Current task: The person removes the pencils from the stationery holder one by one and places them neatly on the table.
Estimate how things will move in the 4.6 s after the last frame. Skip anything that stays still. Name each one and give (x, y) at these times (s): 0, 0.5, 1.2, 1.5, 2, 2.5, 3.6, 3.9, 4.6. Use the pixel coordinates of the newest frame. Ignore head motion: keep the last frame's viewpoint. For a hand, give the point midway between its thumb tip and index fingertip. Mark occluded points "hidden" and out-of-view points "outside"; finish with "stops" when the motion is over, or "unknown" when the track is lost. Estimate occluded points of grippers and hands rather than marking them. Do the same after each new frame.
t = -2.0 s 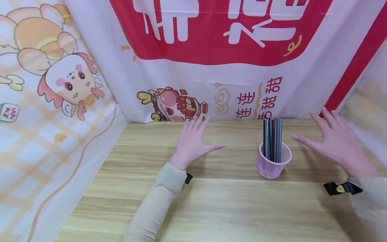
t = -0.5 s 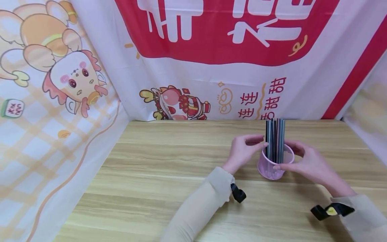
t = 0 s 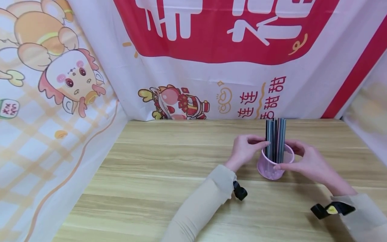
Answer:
black pencil: (267, 138) (265, 132) (249, 114) (248, 118) (244, 130) (243, 138) (242, 140) (242, 129) (242, 129)
left hand: (265, 141) (261, 130) (242, 108) (239, 113) (234, 125) (233, 133) (233, 135) (234, 132) (264, 137)

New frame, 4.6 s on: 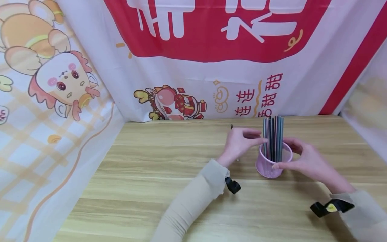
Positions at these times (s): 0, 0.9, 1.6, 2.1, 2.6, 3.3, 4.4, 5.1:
teal pencil: (264, 136) (265, 137) (265, 135) (262, 131) (255, 122) (244, 123) (230, 127) (230, 135)
left hand: (261, 136) (263, 138) (262, 132) (257, 125) (250, 115) (239, 115) (227, 116) (227, 126)

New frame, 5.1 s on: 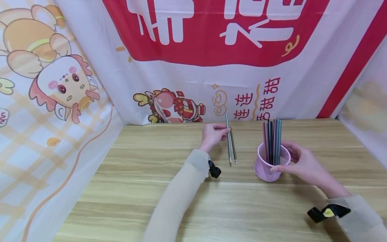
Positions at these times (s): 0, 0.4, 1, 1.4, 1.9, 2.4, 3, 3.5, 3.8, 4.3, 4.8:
teal pencil: (229, 138) (230, 142) (228, 145) (228, 146) (228, 146) (228, 146) (228, 139) stops
left hand: (226, 128) (226, 132) (225, 136) (225, 136) (225, 137) (225, 137) (234, 122) (254, 133) (258, 138) (262, 140) (263, 139)

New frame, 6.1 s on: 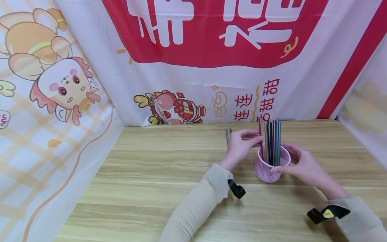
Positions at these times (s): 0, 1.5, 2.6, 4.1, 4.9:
red pencil: (261, 138) (248, 127) (227, 132) (224, 141) (222, 145)
left hand: (258, 135) (240, 116) (223, 122) (222, 129) (220, 135)

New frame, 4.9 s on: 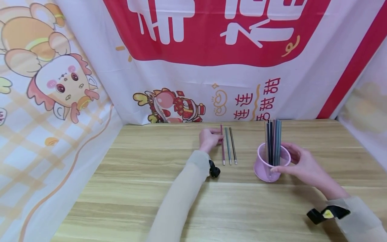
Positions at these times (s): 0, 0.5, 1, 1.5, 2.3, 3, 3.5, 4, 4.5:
left hand: (220, 134) (219, 137) (220, 137) (219, 136) (237, 128) (259, 137) (264, 137) stops

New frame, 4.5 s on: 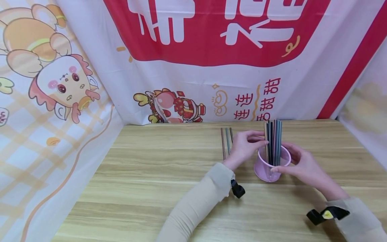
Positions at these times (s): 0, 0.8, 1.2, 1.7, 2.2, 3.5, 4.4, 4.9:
yellow pencil: (266, 140) (265, 139) (263, 138) (260, 135) (251, 127) (225, 134) (218, 141) (218, 142)
left hand: (263, 137) (262, 136) (259, 132) (254, 123) (244, 115) (221, 121) (215, 128) (215, 129)

